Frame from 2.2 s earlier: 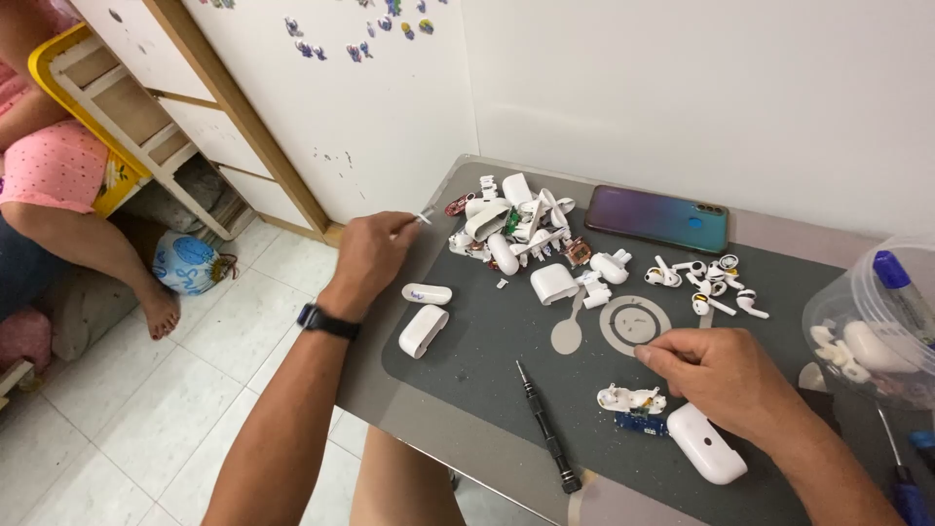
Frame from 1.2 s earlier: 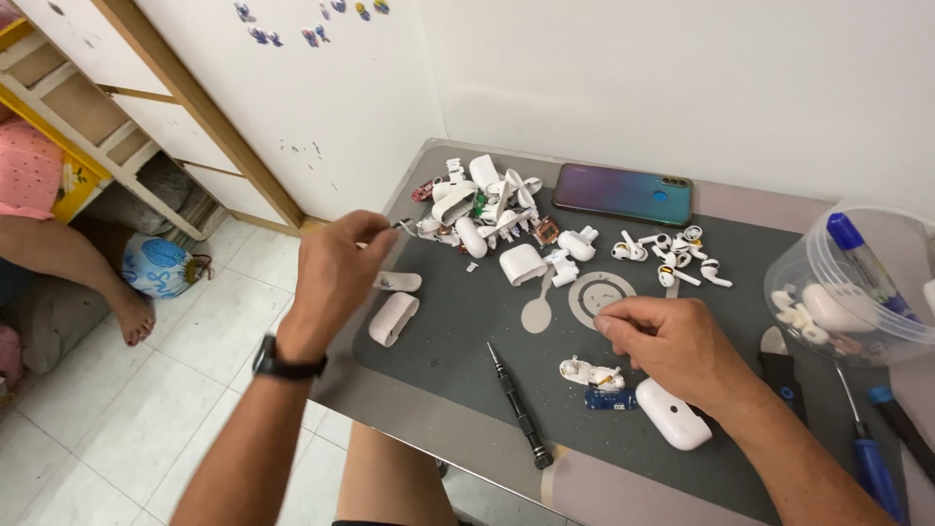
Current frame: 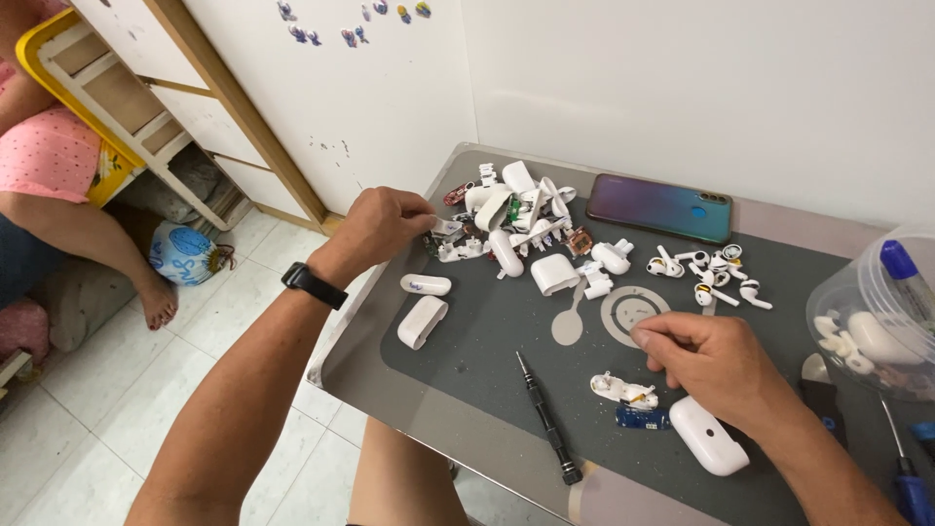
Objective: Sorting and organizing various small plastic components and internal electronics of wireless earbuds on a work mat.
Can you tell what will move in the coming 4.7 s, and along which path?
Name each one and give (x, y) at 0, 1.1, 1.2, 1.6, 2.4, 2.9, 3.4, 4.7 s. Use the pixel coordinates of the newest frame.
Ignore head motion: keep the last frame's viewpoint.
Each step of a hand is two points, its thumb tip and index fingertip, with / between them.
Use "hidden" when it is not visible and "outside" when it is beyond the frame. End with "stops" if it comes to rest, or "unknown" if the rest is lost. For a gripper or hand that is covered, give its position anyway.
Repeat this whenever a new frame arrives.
small metal hinge: hidden hidden hidden hidden (466, 243) (478, 310) hidden (451, 206)
narrow green circuit board: hidden (454, 218) (453, 220) hidden hidden (430, 248) stops
left hand: (430, 224)/(434, 221) (443, 230)/(428, 233) (435, 227)/(426, 232) (432, 222)/(431, 219) (444, 223)/(469, 237) (460, 294)/(476, 293) (441, 232)/(452, 223) (440, 209)/(447, 210)

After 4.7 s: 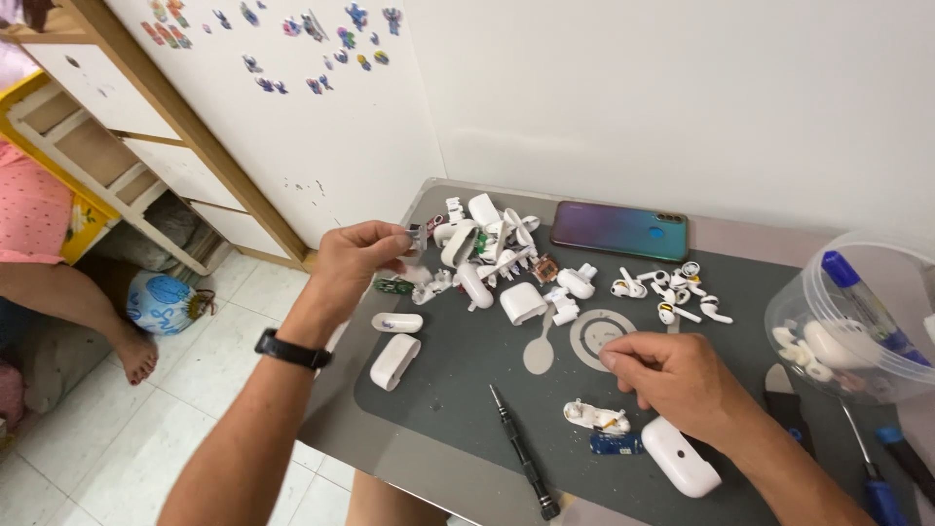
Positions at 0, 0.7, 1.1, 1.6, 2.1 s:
small metal hinge: (415, 238) (429, 252) (441, 285) (432, 280) (401, 241)
left hand: (405, 242)/(412, 242) (415, 262)/(423, 225) (432, 299)/(451, 283) (418, 293)/(433, 282) (390, 253)/(398, 240)

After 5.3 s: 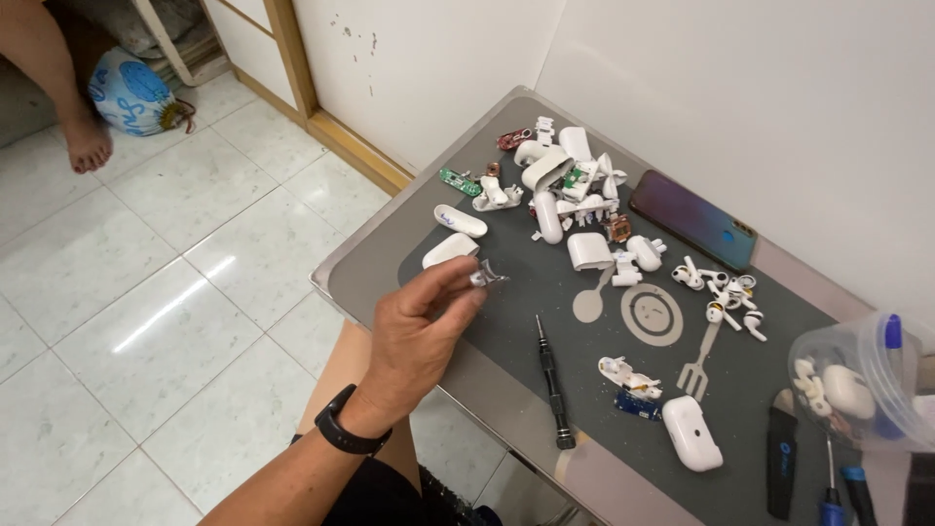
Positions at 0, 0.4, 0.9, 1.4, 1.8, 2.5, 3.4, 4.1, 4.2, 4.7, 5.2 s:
oblong white case lid: (548, 216) (548, 216) (548, 216) (548, 216) (548, 216) (557, 223) (548, 240) stops
small metal hinge: (488, 275) (487, 265) (484, 270) (488, 277) (528, 220) (521, 230) (511, 244) stops
green circuit board with white plastic mount: (579, 178) (579, 178) (579, 178) (579, 178) (579, 178) (579, 178) (581, 181) (587, 177) (589, 179) (597, 165) (560, 174)
left hand: (481, 294)/(477, 257) (479, 285)/(473, 245) (478, 294)/(471, 249) (493, 297)/(493, 272) (525, 222)/(531, 220) (562, 212)/(577, 203) (586, 200)/(603, 172) (594, 193)/(625, 164) (600, 189)/(622, 162) (603, 162)/(610, 152) (556, 193)/(563, 149)

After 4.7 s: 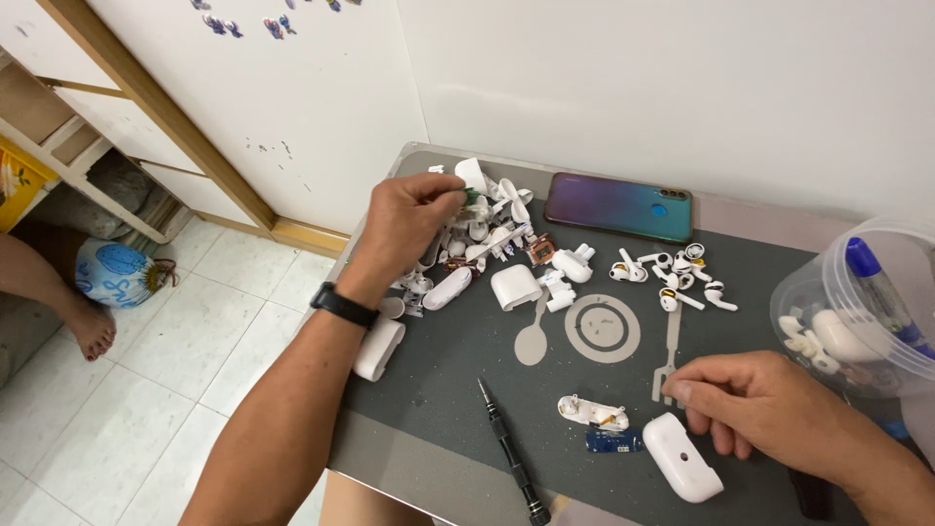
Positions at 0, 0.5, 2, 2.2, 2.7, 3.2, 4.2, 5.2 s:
white case shell with round hole: (682, 457) (682, 457) (670, 404) (659, 410) (678, 437) (667, 431) (672, 452) (668, 443)
white inner case frame: (593, 413) (593, 413) (585, 377) (594, 377) (605, 389) (606, 401) (614, 416) (610, 408)
green circuit board with white plastic mount: (470, 197) (444, 217) (455, 221) stops
left hand: (460, 198)/(466, 185) (437, 240)/(431, 196) (582, 362)/(608, 374) (591, 369)/(616, 374) (585, 378)/(612, 381) (584, 396)/(599, 386) (580, 420)/(627, 366) (582, 410)/(609, 384)
right hand: (688, 393)/(671, 408) (682, 397)/(679, 421) (674, 456)/(712, 453) (682, 454)/(723, 469) (695, 475)/(672, 435) (693, 466)/(670, 432) (710, 475)/(662, 431) (699, 453)/(677, 441)

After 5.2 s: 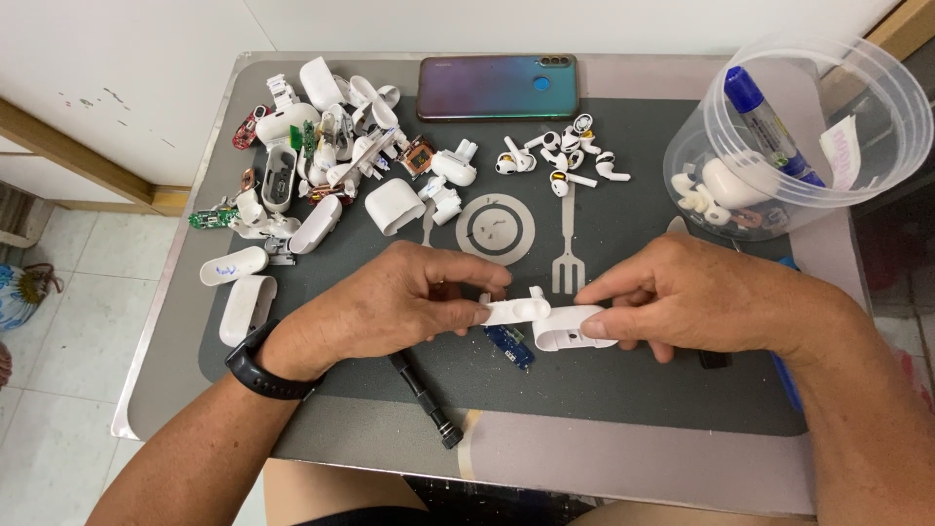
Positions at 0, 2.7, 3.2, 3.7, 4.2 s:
white case shell with round hole: (573, 329) (557, 366) (557, 366) (574, 356) (572, 364)
white inner case frame: (516, 308) (474, 322) stops
oblong white case lid: (316, 225) (316, 225) (316, 225) (327, 212) (328, 293)
left hand: (480, 319)/(507, 285) (432, 405)/(433, 346) (324, 367)/(321, 332) (305, 239)/(292, 248) (320, 326)/(284, 280)
right hand: (602, 331)/(585, 323) (875, 384)/(837, 349) (646, 336)/(633, 283) (582, 387)/(568, 329) (593, 376)/(577, 345)

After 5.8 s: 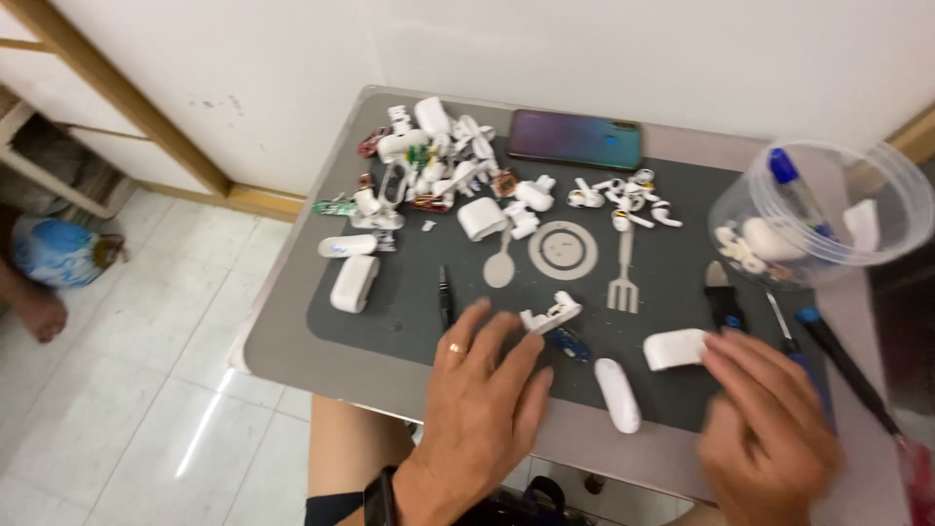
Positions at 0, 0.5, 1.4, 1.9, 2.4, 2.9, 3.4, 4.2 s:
white case shell with round hole: (676, 349) (676, 349) (670, 357) (677, 362) (684, 368) (694, 378) (706, 380) (715, 378)
small metal hinge: (387, 244) (387, 244) (387, 244) (387, 244) (387, 244) hidden hidden (572, 328)
left hand: (552, 380)/(549, 339) (548, 379)/(545, 335) (632, 432)/(640, 402) (635, 436)/(638, 408) (425, 290)/(433, 263) (421, 228)/(428, 225) (415, 237)/(429, 237) (564, 337)/(574, 314)

